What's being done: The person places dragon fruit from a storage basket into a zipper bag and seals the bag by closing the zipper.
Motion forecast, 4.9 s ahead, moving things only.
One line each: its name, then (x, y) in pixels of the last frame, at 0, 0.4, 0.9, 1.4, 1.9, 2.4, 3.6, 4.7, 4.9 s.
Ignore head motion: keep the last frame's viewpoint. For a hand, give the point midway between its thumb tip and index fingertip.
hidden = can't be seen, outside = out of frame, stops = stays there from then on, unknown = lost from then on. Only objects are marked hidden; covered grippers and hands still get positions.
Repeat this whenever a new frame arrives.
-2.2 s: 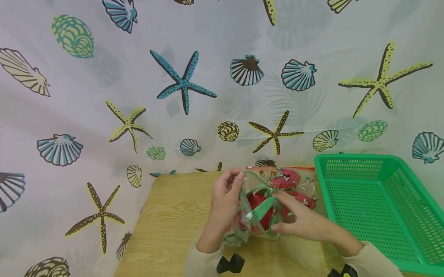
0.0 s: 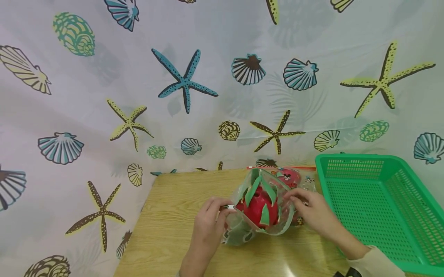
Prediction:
clear green-zip bag holding dragon fruit: (256, 210) (256, 208) (253, 205) (247, 207) (249, 208) (254, 207) (254, 213) (249, 212) (249, 211)
left hand: (235, 205) (225, 195) (216, 182) (207, 174) (212, 172) (222, 169) (229, 171) (221, 172) (219, 172)
right hand: (285, 194) (292, 189) (294, 183) (288, 180) (293, 175) (294, 169) (230, 170) (238, 171) (242, 171)

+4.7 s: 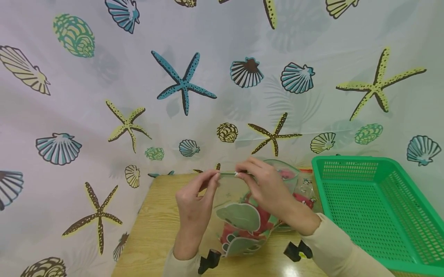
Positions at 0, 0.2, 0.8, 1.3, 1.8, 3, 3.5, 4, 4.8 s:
clear green-zip bag holding dragon fruit: (248, 212) (247, 211) (245, 210) (241, 211) (239, 211) (237, 212) (235, 210) (235, 206) (235, 204)
left hand: (220, 172) (218, 173) (211, 173) (204, 174) (200, 175) (193, 175) (195, 180) (229, 211) (224, 194)
right hand: (236, 172) (241, 172) (251, 172) (260, 173) (272, 173) (268, 196) (252, 207) (251, 201) (246, 197)

